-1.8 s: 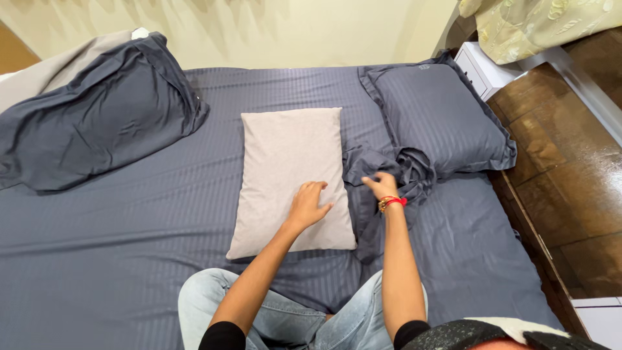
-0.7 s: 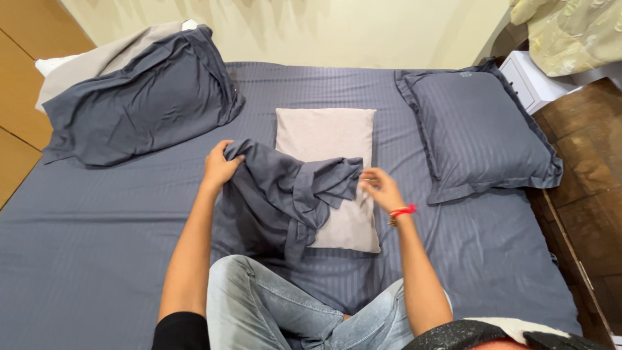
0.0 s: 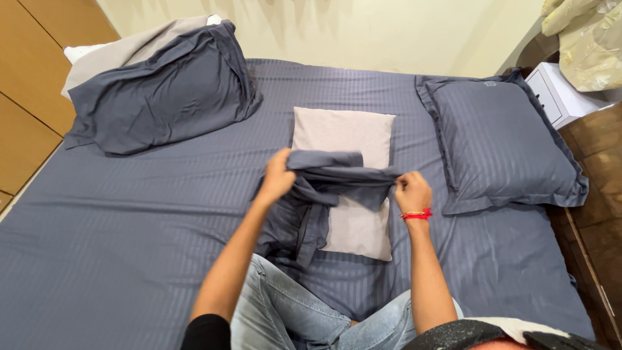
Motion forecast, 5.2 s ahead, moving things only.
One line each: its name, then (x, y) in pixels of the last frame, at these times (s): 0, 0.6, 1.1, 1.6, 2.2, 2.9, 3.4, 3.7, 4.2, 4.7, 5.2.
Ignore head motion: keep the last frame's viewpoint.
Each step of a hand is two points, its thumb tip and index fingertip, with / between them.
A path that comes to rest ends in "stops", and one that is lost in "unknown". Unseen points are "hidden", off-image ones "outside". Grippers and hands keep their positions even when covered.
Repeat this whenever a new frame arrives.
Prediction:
dark grey pillowcase with logo: (316, 190) (307, 198) (310, 198) (318, 207) (330, 206) (333, 190) (334, 191) (345, 191) (312, 183) (317, 187) (319, 181)
left hand: (288, 171)/(295, 155) (279, 234)/(280, 219) (339, 228)/(334, 217) (338, 211)/(336, 206) (294, 198)/(294, 198) (309, 196)/(308, 194) (313, 175)/(316, 174) (321, 182)/(327, 183) (250, 157)/(244, 148) (296, 196)/(297, 195) (317, 189)/(314, 189)
right hand: (400, 182)/(399, 182) (366, 199)/(367, 196) (398, 177)/(402, 176) (391, 179)/(387, 182) (368, 198)/(371, 198) (388, 186)/(403, 169) (363, 187)/(365, 184) (344, 215)/(346, 207) (371, 201)/(374, 197) (383, 198)/(383, 184) (397, 171)/(398, 160)

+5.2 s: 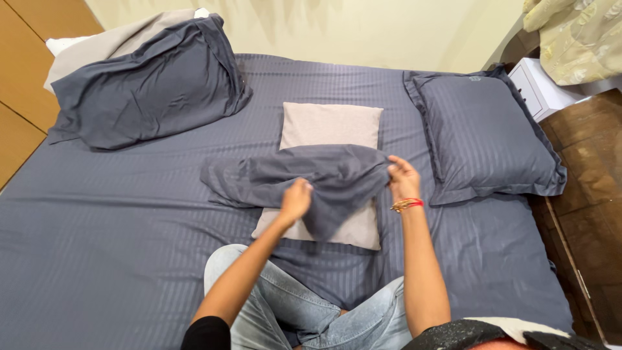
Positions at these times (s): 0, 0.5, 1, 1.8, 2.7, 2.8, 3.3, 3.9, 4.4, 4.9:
dark grey pillowcase with logo: (311, 175) (299, 167) (320, 179) (323, 174) (353, 171) (348, 173) (354, 181) (345, 194) (340, 187) (369, 43)
left hand: (309, 183)/(307, 183) (270, 140)/(277, 133) (313, 164)/(288, 132) (313, 169)/(312, 165) (300, 162)/(307, 165) (312, 157)/(319, 159) (286, 164)/(286, 162) (322, 199)/(327, 182) (299, 150)/(298, 143) (286, 31)/(276, 12)
right hand: (388, 165)/(390, 154) (390, 165)/(389, 158) (382, 167)/(375, 173) (365, 186)/(380, 155) (410, 158)/(437, 137) (385, 169)/(397, 153) (362, 201)/(358, 192) (348, 192)/(349, 184) (417, 183)/(417, 174) (466, 40)/(480, 26)

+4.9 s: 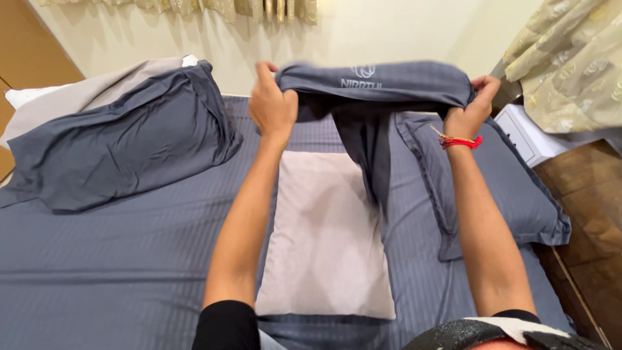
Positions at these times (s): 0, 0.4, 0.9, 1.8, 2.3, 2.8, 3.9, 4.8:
dark grey pillowcase with logo: (367, 102) (329, 198) (329, 248) (341, 160) (334, 178) stops
bare beige pillow: (326, 228) (326, 228) (333, 309) (338, 306) (335, 293) (338, 303) (344, 310) (341, 310)
left hand: (284, 91)/(274, 73) (274, 204)/(265, 190) (263, 281)/(265, 260) (277, 213)/(277, 196) (274, 201)/(274, 189) (270, 210)/(270, 212) (292, 230)/(288, 223) (280, 241)/(286, 230)
right hand: (461, 98)/(474, 87) (400, 214)/(398, 203) (407, 287)/(403, 258) (409, 213)/(405, 201) (283, 248)/(302, 224) (304, 267)/(325, 239) (300, 265)/(304, 242) (368, 208)/(367, 205)

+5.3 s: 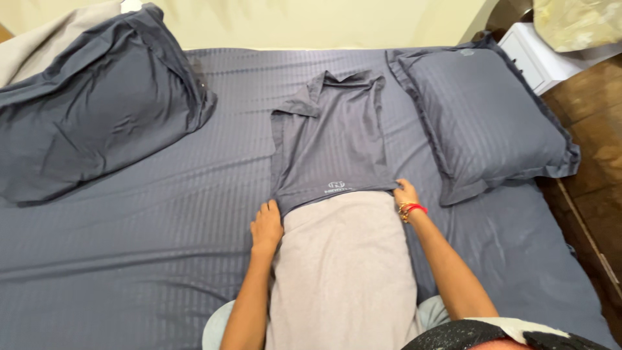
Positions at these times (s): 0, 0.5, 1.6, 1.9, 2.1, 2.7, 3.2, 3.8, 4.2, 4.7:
dark grey pillowcase with logo: (330, 141) (332, 142) (332, 151) (333, 154) (327, 150) (328, 156) (322, 167) (316, 176) (314, 172) (324, 171)
left hand: (275, 218)/(273, 204) (354, 207)/(343, 188) (333, 213)/(331, 214) (273, 204)/(275, 198) (260, 209)/(258, 200) (276, 227)/(266, 219) (261, 256)/(252, 244) (273, 254)/(276, 248) (268, 243)/(270, 234) (264, 235)/(261, 223)
right hand: (394, 187)/(392, 179) (390, 176)/(385, 176) (391, 213)/(392, 211) (392, 218)/(391, 207) (389, 212)/(391, 206) (376, 222)/(375, 218) (396, 222)/(398, 219) (355, 230)/(355, 221) (385, 207)/(388, 195) (376, 244)/(378, 239)

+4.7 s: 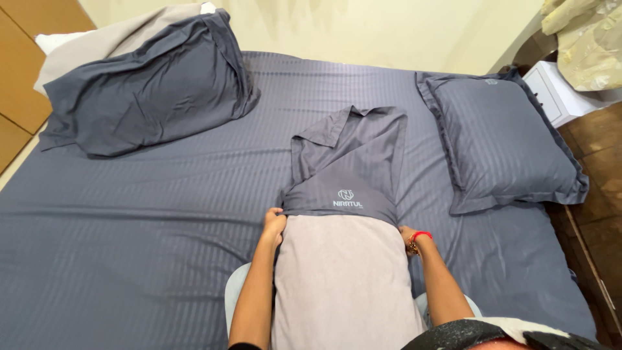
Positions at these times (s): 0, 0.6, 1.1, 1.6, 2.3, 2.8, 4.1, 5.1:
left hand: (285, 217)/(283, 206) (287, 206)/(286, 193) (309, 223)/(307, 214) (296, 227)/(297, 222) (298, 219)/(299, 210) (281, 233)/(270, 210) (317, 216)/(314, 205) (319, 219)/(315, 219)
right hand: (386, 239)/(388, 237) (419, 216)/(421, 204) (388, 215)/(390, 216) (405, 245)/(409, 237) (404, 231)/(403, 219) (401, 235)/(406, 226) (371, 220)/(372, 212) (367, 209)/(367, 209)

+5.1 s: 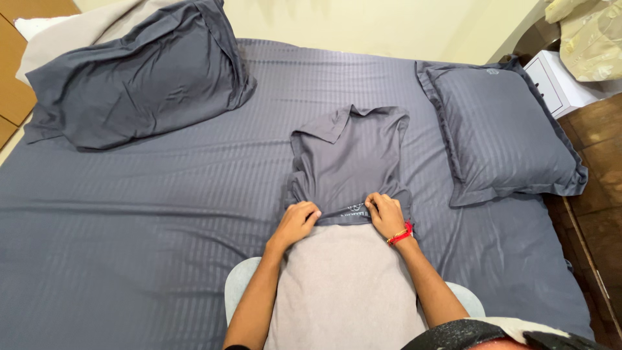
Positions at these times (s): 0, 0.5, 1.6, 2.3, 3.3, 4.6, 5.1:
bare beige pillow: (345, 260) (345, 260) (345, 260) (345, 260) (352, 232) (350, 242) (348, 237)
left hand: (319, 212)/(315, 212) (302, 204)/(298, 208) (298, 198)/(299, 196) (298, 202)/(294, 201) (299, 187)/(295, 180) (297, 194)/(298, 190) (290, 194)/(284, 189)
right hand: (368, 203)/(368, 202) (367, 202)/(371, 202) (397, 206)/(401, 204) (403, 217)/(408, 224) (402, 199)/(404, 198) (394, 211)/(394, 214) (396, 203)/(397, 205)

